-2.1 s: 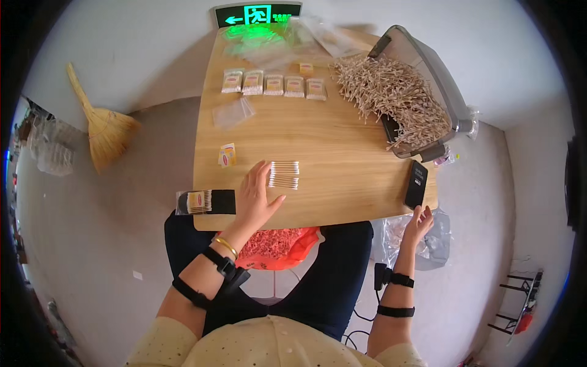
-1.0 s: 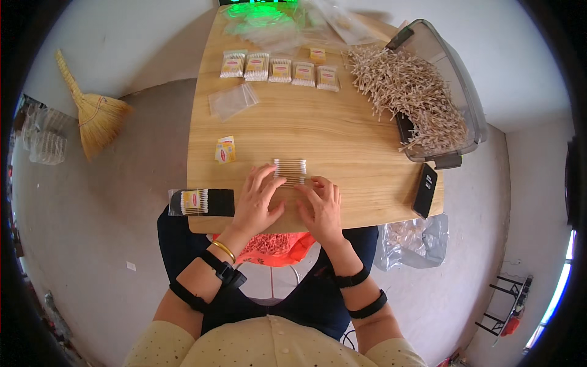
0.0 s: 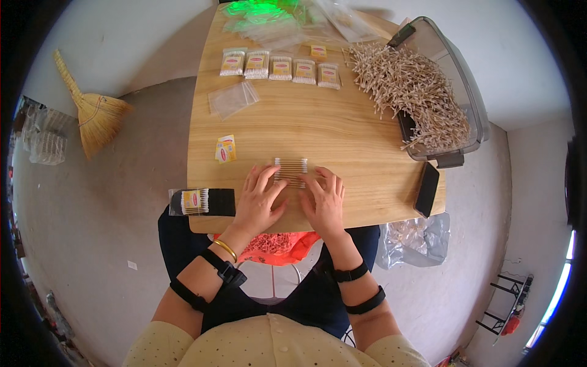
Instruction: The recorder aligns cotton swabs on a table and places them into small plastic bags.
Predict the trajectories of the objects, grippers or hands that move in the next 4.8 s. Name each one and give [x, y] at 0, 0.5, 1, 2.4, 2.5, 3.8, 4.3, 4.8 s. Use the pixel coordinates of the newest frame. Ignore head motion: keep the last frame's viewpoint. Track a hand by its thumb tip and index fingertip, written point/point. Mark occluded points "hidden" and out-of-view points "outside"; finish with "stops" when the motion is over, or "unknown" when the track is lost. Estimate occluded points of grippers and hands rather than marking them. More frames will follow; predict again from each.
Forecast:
row of cotton swabs: [292, 172] [291, 172] [292, 173] [293, 173] [293, 172] [253, 189] [230, 197] [218, 198]
left hand: [283, 200]/[286, 182] [286, 200]/[283, 175] [295, 201]/[284, 164] [299, 188]/[296, 148] [300, 187]/[296, 147] [181, 186]/[171, 181] [188, 177]/[195, 191] [187, 178]/[194, 191]
right hand: [304, 194]/[302, 176] [302, 188]/[302, 171] [302, 189]/[302, 173] [308, 179]/[324, 152] [310, 179]/[326, 152] [250, 200]/[261, 168] [229, 209]/[235, 178] [209, 215]/[226, 179]

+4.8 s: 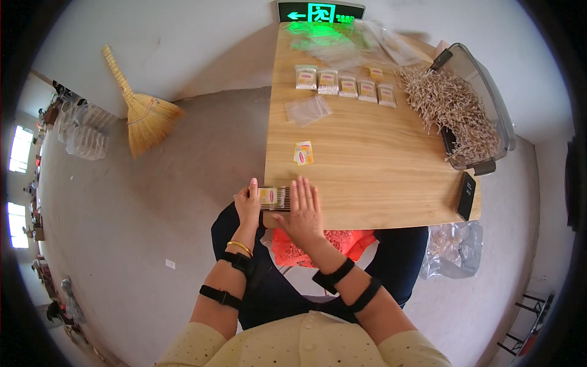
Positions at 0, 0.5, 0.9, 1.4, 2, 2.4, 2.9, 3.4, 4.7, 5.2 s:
row of cotton swabs: [287, 198] [275, 197] hidden hidden hidden hidden hidden hidden hidden hidden
row of cotton swabs: hidden hidden hidden hidden hidden hidden hidden hidden [365, 185] [354, 197]
left hand: [253, 179]/[257, 193] [254, 179]/[254, 193] [263, 186]/[260, 187] [266, 187]/[264, 189] [265, 187]/[262, 188] [254, 184]/[254, 184] [281, 187]/[268, 171] [347, 205]/[349, 190] [368, 204]/[366, 172] [353, 224]/[359, 195]
right hand: [276, 214]/[296, 182] [266, 219]/[287, 183] [284, 194]/[288, 183] [285, 187]/[286, 185] [284, 188]/[285, 185] [291, 191]/[290, 187] [411, 164]/[414, 158] [403, 108]/[409, 108] [382, 186]/[388, 177] [396, 128]/[400, 121]

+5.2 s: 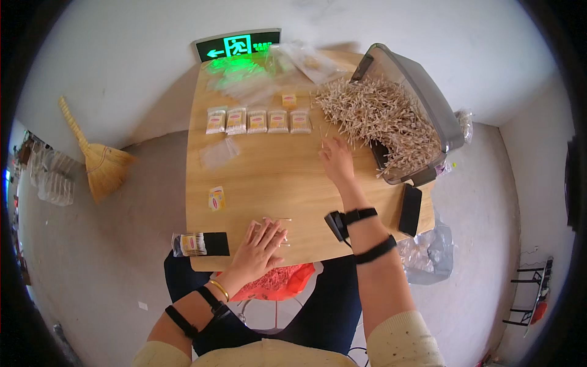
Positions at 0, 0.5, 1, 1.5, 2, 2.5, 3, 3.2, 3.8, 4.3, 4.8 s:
left hand: [282, 259]/[283, 231] [286, 248]/[281, 216] [289, 245]/[287, 215] [285, 246]/[271, 215] [286, 251]/[269, 216] [285, 249]/[279, 215] [293, 246]/[278, 207] [288, 254]/[275, 216] [289, 240]/[275, 203] [271, 238]/[256, 200] [279, 233]/[261, 198]
right hand: [320, 153]/[322, 145] [327, 152]/[328, 148] [328, 163]/[331, 155] [326, 182]/[331, 167] [294, 201]/[295, 193] [300, 213]/[301, 210] [313, 205]/[313, 203] [315, 215]/[314, 212] [313, 216]/[313, 213] [309, 217]/[309, 207] [296, 214]/[296, 196]

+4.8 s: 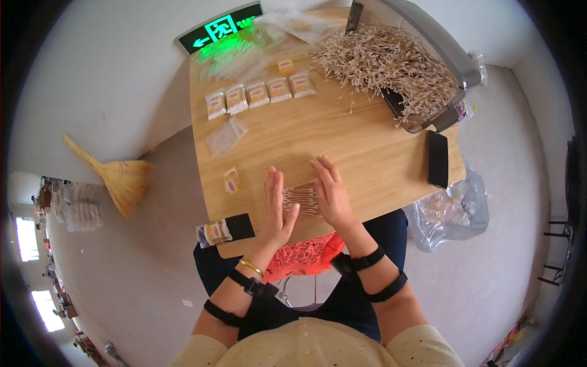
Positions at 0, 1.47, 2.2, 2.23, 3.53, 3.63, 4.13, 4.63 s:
left hand: [301, 204]/[277, 171] [308, 208]/[288, 177] unknown
right hand: [317, 181]/[314, 162] [328, 213]/[331, 186] [299, 210]/[322, 174] [298, 210]/[321, 173] [310, 231]/[303, 211] [310, 231]/[302, 210] [309, 210]/[309, 203] [308, 207]/[308, 203]

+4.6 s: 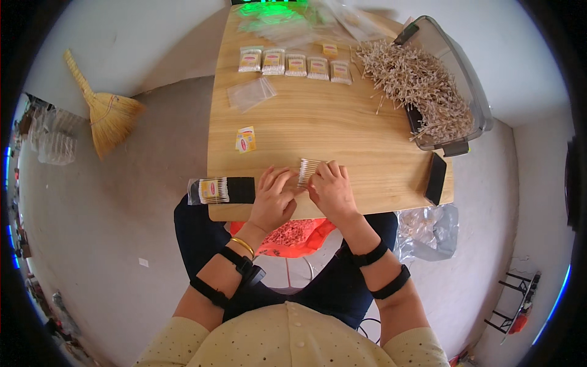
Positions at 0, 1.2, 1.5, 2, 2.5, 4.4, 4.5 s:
single cotton swab: hidden [290, 211] [280, 241] [284, 261] [289, 256] hidden hidden
left hand: [292, 197]/[301, 191] [287, 214]/[284, 211] [270, 244]/[270, 242] [273, 265]/[270, 263] [274, 254]/[274, 253] [288, 185]/[289, 179] [288, 185]/[289, 179]
right hand: [312, 188]/[315, 184] [296, 220]/[299, 215] [288, 246]/[291, 242] [292, 263]/[294, 258] [302, 261]/[294, 266] [318, 187]/[314, 179] [318, 187]/[315, 178]

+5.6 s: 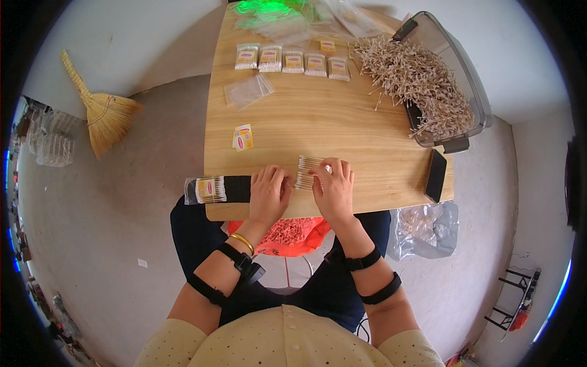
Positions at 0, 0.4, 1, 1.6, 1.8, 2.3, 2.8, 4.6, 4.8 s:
pair of cotton swabs: hidden hidden [313, 160] [317, 143] [317, 145] [322, 142] stops
left hand: [286, 184]/[287, 178] [286, 184]/[287, 178] [287, 185]/[287, 178] [289, 185]/[286, 169] [303, 195]/[299, 165] [315, 187]/[309, 163] [305, 202]/[287, 161] [286, 189]/[286, 173] [284, 188]/[285, 175]
right hand: [318, 180]/[312, 172] [318, 178]/[313, 169] [320, 171]/[315, 163] [323, 172]/[322, 153] [320, 190]/[329, 164] [332, 169]/[332, 150] [295, 199]/[321, 161] unknown

